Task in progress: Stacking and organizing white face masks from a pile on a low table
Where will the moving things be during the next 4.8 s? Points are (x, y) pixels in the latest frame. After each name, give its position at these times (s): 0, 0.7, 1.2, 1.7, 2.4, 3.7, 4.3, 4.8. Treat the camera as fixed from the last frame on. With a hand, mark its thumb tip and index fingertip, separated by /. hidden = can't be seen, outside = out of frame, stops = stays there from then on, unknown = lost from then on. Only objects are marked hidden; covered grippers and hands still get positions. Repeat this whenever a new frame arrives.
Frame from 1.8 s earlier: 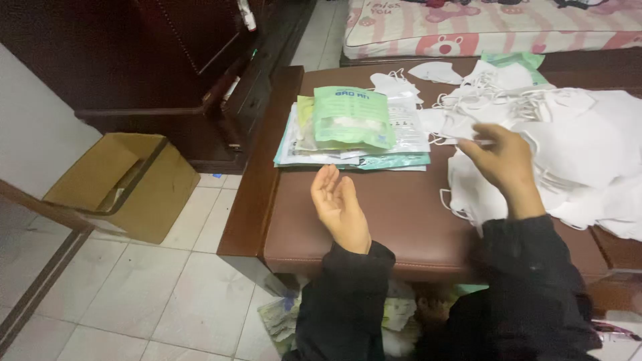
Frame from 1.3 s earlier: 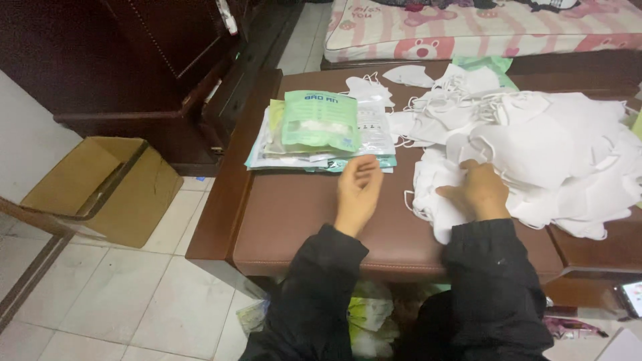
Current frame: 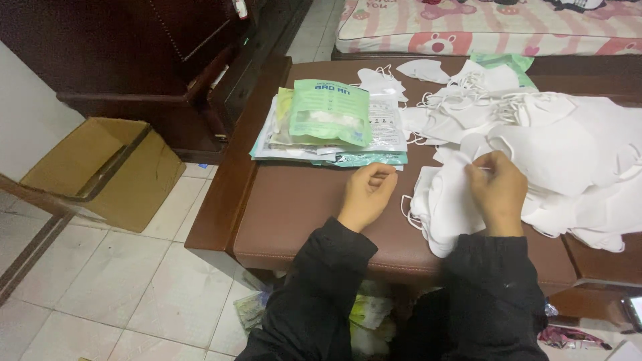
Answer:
stack of white face masks: hidden (390, 190) (381, 186) (391, 211) (388, 198) (388, 181) (382, 178) (403, 191)
white folded face mask: hidden (444, 203) (441, 185) (408, 208) hidden hidden hidden hidden
white folded face mask: hidden hidden hidden hidden hidden (441, 208) (445, 196) (415, 191)
left hand: (393, 177)/(393, 171) (374, 170)/(370, 152) (362, 170)/(373, 162) (389, 180)/(392, 174) (366, 170)/(373, 162) (376, 177)/(381, 167) (380, 167)/(381, 171) (389, 173)/(387, 173)
right hand: (470, 168)/(477, 166) (449, 193)/(463, 173) (457, 174)/(463, 168) (412, 186)/(418, 164) (480, 161)/(484, 157) (452, 199)/(460, 190) (463, 173)/(468, 166) (429, 178)/(435, 170)

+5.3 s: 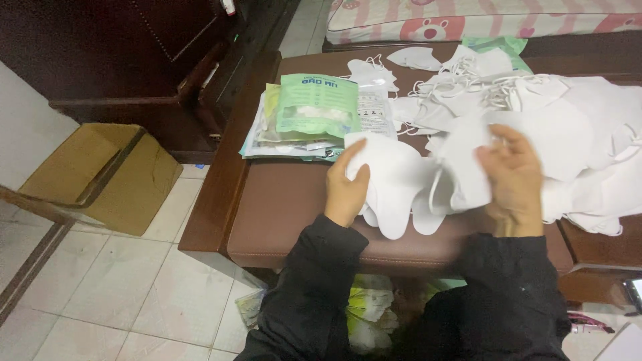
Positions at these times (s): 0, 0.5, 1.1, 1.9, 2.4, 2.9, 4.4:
stack of white face masks: (389, 180) (391, 187) (379, 181) (389, 182) (388, 186) (408, 193) (402, 198)
white folded face mask: hidden (438, 193) (449, 170) hidden hidden hidden hidden
white folded face mask: hidden hidden hidden (447, 184) (456, 173) (420, 175) hidden
left hand: (366, 166)/(365, 143) (375, 171)/(363, 140) (362, 168)/(371, 160) (366, 161)/(366, 167) (368, 169)/(365, 164) (380, 157)/(389, 164) (390, 170)/(385, 169)
right hand: (479, 151)/(493, 132) (443, 165)/(455, 153) (465, 158)/(473, 152) (456, 172)/(471, 163) (480, 169)/(486, 164) (428, 181)/(444, 151) (443, 169)/(448, 161)

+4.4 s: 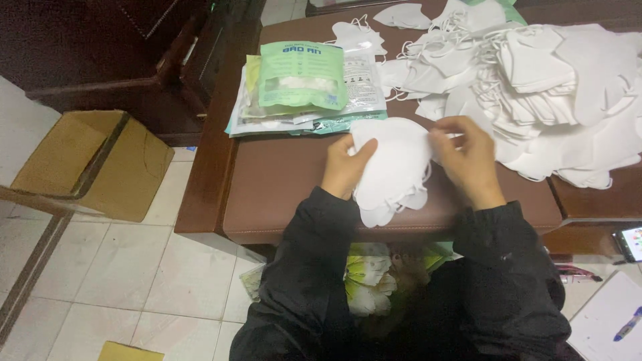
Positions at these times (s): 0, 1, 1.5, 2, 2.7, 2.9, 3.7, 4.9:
stack of white face masks: (391, 165) (389, 177) (398, 166) (390, 161) (386, 159) (384, 161) (384, 167) (345, 138)
white folded face mask: hidden hidden hidden hidden (443, 117) (440, 116) (396, 140) hidden
left hand: (378, 138)/(373, 137) (383, 151)/(384, 144) (383, 147)/(380, 137) (372, 141)/(371, 132) (372, 139)/(364, 132) (373, 139)/(366, 132) (368, 136)/(369, 135) (328, 135)/(328, 121)
right hand: (432, 133)/(437, 124) (424, 172)/(427, 150) (478, 114)/(479, 104) (480, 117)/(498, 84) (459, 142)/(475, 128) (448, 138)/(472, 128) (417, 139)/(423, 131) (437, 136)/(461, 106)

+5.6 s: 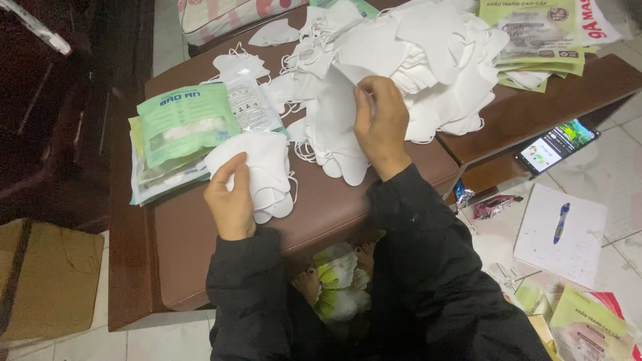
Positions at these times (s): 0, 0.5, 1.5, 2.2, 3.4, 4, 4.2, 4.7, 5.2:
stack of white face masks: (259, 172) (279, 185) (286, 184) (281, 181) (285, 181) (286, 183) (289, 182) (288, 185) (290, 188)
white folded face mask: (343, 100) (294, 180) hidden hidden hidden hidden hidden hidden hidden
white folded face mask: hidden hidden hidden hidden (348, 134) (323, 134) (329, 133) (295, 180) hidden
left hand: (244, 166)/(242, 155) (270, 165)/(266, 162) (263, 172)/(265, 161) (261, 172)/(262, 160) (266, 164)/(264, 166) (254, 163)/(265, 170) (257, 164)/(267, 175) (239, 149)/(268, 159) (266, 161)/(266, 167)
right hand: (359, 89)/(359, 88) (290, 146)/(290, 139) (357, 137)/(363, 125) (347, 117)/(347, 109) (363, 142)/(378, 118) (347, 105)/(352, 97) (350, 111)/(352, 105) (303, 142)/(304, 134) (338, 145)/(349, 126)

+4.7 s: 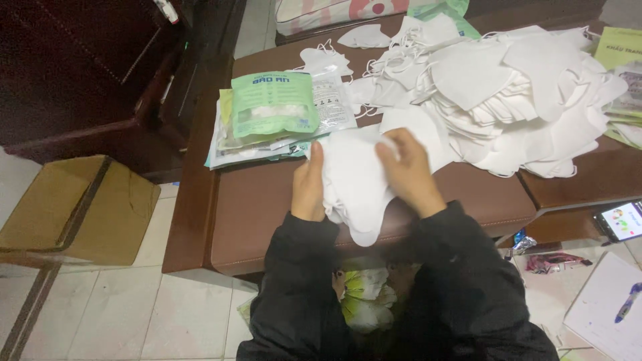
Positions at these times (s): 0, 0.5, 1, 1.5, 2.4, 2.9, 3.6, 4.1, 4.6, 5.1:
white folded face mask: hidden (405, 143) (383, 146) hidden hidden hidden hidden hidden hidden hidden
white folded face mask: hidden hidden hidden hidden hidden hidden (409, 155) (418, 141) (362, 171) hidden
left hand: (320, 139)/(341, 155) (339, 156)/(336, 161) (323, 155)/(328, 161) (344, 156)/(337, 161) (350, 159)/(342, 164) (350, 162)/(343, 164) (335, 154)/(325, 150) (326, 163)/(299, 132) (346, 161)/(333, 149) (320, 166)/(325, 152)
right hand: (378, 146)/(381, 139) (408, 157)/(424, 141) (403, 135)/(407, 132) (419, 160)/(440, 146) (366, 159)/(369, 156) (417, 157)/(441, 130) (437, 134)/(448, 130) (435, 126)/(445, 123) (365, 157)/(378, 130) (420, 142)/(425, 135)

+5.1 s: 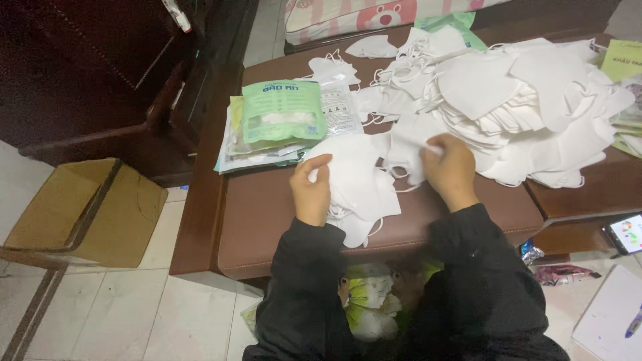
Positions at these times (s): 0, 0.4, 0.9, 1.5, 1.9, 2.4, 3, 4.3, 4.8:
stack of white face masks: (353, 180) (364, 183) (320, 155) (338, 167) (350, 183) (362, 193) (359, 187) (359, 187) (352, 185)
white folded face mask: (413, 145) (369, 171) hidden hidden hidden hidden hidden hidden hidden
small bunch of white face masks: hidden hidden (358, 209) (420, 162) hidden hidden hidden hidden hidden
white folded face mask: hidden hidden hidden hidden (432, 152) (372, 190) hidden hidden hidden
left hand: (325, 172)/(330, 159) (345, 157)/(342, 158) (295, 152)/(293, 154) (314, 158)/(303, 154) (324, 171)/(334, 163) (347, 169)/(341, 166) (336, 166)/(331, 162) (339, 164)/(335, 163) (332, 161)/(330, 163)
right hand: (425, 150)/(430, 144) (384, 154)/(392, 130) (362, 193)/(378, 161) (453, 149)/(459, 136) (463, 128)/(465, 124) (387, 155)/(389, 146) (446, 148)/(450, 147) (430, 162)/(450, 148) (438, 131)/(437, 131)

